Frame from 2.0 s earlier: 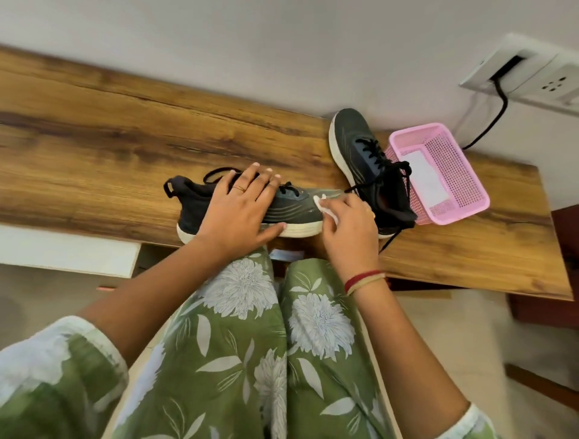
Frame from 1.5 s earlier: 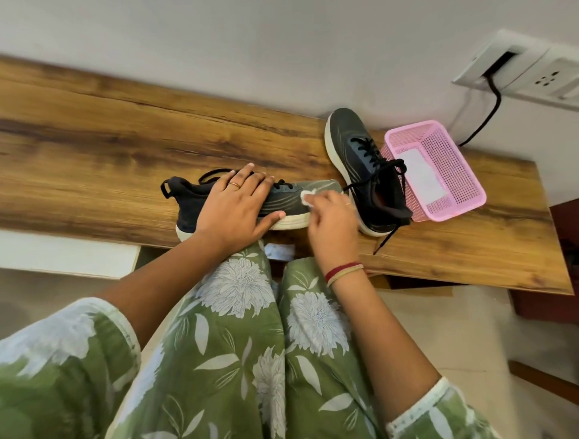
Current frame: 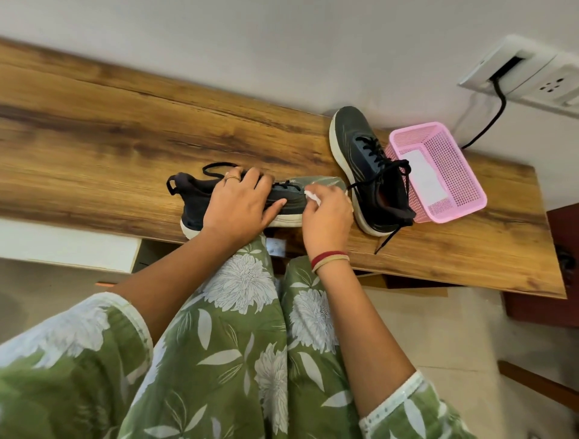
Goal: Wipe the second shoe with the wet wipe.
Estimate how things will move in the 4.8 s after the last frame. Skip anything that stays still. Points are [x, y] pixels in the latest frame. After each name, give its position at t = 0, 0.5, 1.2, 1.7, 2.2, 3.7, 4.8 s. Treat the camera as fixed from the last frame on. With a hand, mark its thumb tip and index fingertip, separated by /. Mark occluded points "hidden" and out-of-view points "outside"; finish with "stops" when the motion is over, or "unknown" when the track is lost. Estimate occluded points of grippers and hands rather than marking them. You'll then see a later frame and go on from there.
crumpled white wet wipe: [312, 196] [319, 199] [318, 206] [306, 213] [319, 198] [307, 218] [304, 202]
left hand: [282, 200]/[263, 185] [285, 205]/[265, 177] [294, 218]/[273, 190] [292, 214]/[273, 191] [295, 215]/[276, 189] stops
right hand: [316, 196]/[309, 183] [325, 202]/[323, 181] [328, 215]/[322, 210] [315, 213]/[308, 211] [329, 196]/[325, 193] [314, 219]/[305, 214] [311, 205]/[305, 202]

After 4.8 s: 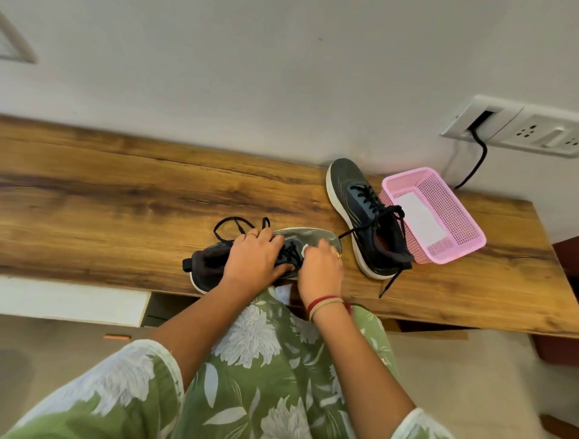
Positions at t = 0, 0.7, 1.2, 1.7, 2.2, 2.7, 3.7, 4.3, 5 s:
dark grey sneaker with white sole: [264, 258] [264, 257] [264, 256] [265, 256] [258, 256] [250, 253] [255, 251] [260, 243] [255, 225]
crumpled white wet wipe: [305, 250] [306, 260] [339, 242] [334, 238] [334, 236] [317, 233] [323, 228] [323, 211] [323, 198]
left hand: [295, 259]/[280, 235] [296, 260]/[279, 238] [295, 257]/[269, 242] [317, 255]/[308, 227] [302, 256]/[279, 244] [303, 251]/[282, 236] [302, 248]/[281, 219] [306, 233]/[288, 207] [291, 220]/[290, 197]
right hand: [311, 253]/[306, 249] [312, 261]/[305, 256] [347, 243]/[342, 233] [333, 237]/[333, 233] [327, 231]/[334, 227] [324, 233]/[321, 236] [322, 221]/[329, 219] [320, 208]/[326, 207] [317, 192]/[320, 192]

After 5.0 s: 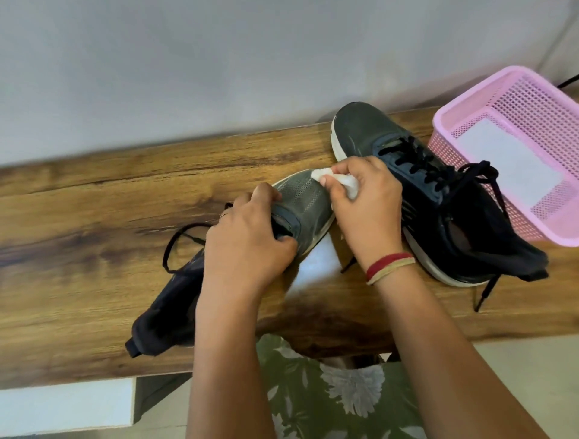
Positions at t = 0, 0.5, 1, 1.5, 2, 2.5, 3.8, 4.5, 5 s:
dark grey sneaker with white sole: [238, 260] [237, 261] [236, 260] [238, 256] [237, 254] [232, 255] [233, 252] [230, 249] [228, 250]
crumpled white wet wipe: [337, 180] [333, 187] [316, 204] [313, 197] [317, 209] [317, 194] [352, 178] [316, 202] [344, 182]
left hand: [292, 234]/[283, 195] [304, 223]/[267, 232] [293, 217]/[277, 232] [293, 216]/[278, 227] [295, 218]/[276, 226] [295, 217]/[274, 226] [294, 216]/[275, 224] [291, 218]/[266, 215] [293, 220]/[266, 221]
right hand: [325, 174]/[330, 172] [321, 182]/[327, 185] [302, 203]/[304, 203] [311, 197]/[314, 200] [308, 205]/[311, 208] [323, 193]/[324, 192] [347, 170]/[349, 172] [328, 201]/[324, 202] [344, 182]/[337, 171]

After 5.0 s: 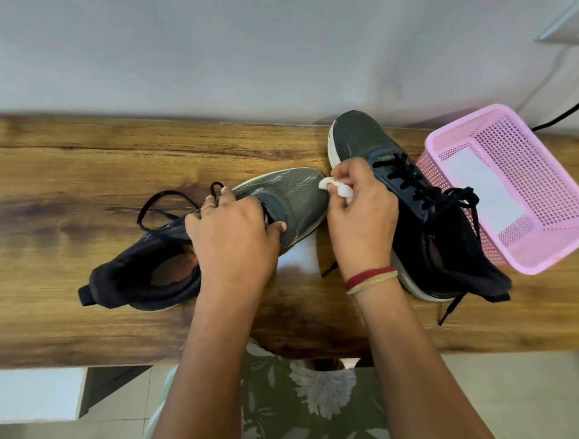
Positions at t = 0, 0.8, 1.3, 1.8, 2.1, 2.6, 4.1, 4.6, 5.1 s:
dark grey sneaker with white sole: [210, 241] [208, 246] [212, 246] [214, 247] [215, 249] [214, 249] [216, 245] [218, 247] [216, 273]
crumpled white wet wipe: [337, 187] [315, 196] [322, 191] [315, 198] [315, 197] [303, 202] [349, 189] [296, 238] [333, 199]
left hand: [281, 218]/[252, 216] [285, 218]/[253, 219] [289, 233]/[258, 228] [287, 225]/[257, 222] [290, 221]/[258, 219] [288, 224]/[255, 219] [284, 204]/[248, 200] [285, 203]/[249, 197] [290, 212]/[256, 236]
right hand: [337, 188]/[332, 176] [311, 194]/[311, 188] [329, 198]/[323, 180] [309, 196]/[307, 190] [313, 201]/[308, 182] [300, 199]/[299, 175] [345, 179]/[348, 166] [281, 230]/[292, 212] [336, 197]/[328, 188]

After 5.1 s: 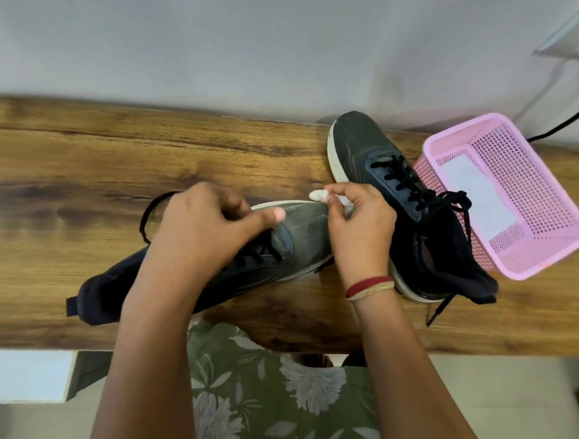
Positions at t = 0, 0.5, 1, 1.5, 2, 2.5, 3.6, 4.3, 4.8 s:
dark grey sneaker with white sole: [210, 262] [207, 271] [212, 272] [211, 276] [215, 278] [215, 278] [209, 281] stops
crumpled white wet wipe: [329, 197] [311, 225] [296, 222] [297, 225] [299, 222] [306, 210] [326, 196] [297, 214] [286, 222]
left hand: [286, 207]/[252, 229] [288, 226]/[248, 206] [282, 226]/[239, 203] [280, 226]/[236, 202] [279, 226]/[233, 202] [280, 226]/[235, 205] [272, 226]/[234, 205] stops
right hand: [333, 195]/[325, 186] [305, 219]/[303, 218] [289, 216]/[304, 213] [280, 227]/[294, 225] [285, 219]/[298, 219] [298, 212]/[302, 212] [317, 192]/[324, 196] [292, 210]/[299, 212] [283, 219]/[290, 221]

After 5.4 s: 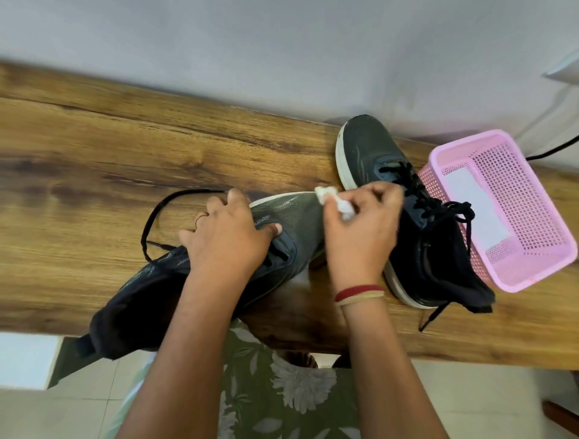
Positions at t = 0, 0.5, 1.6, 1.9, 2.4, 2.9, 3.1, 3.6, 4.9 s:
dark grey sneaker with white sole: [212, 272] [218, 273] [234, 376] outside [280, 413] [257, 429] [258, 425] [251, 426] [241, 428]
crumpled white wet wipe: [335, 200] [351, 217] [453, 380] outside outside [384, 414] [339, 428] [345, 400] [348, 400]
left hand: [280, 220]/[242, 200] [231, 227]/[201, 215] [279, 366]/[210, 307] outside/[245, 374] [348, 381]/[282, 330] [279, 418]/[269, 364] [279, 417]/[269, 364] [290, 437]/[268, 357] [262, 422]/[271, 344]
right hand: [326, 195]/[333, 200] [356, 195]/[354, 185] [457, 335]/[460, 325] outside [398, 407]/[408, 416] [374, 393]/[414, 412] [325, 403]/[372, 433] [323, 384]/[361, 403] [311, 377]/[343, 373]

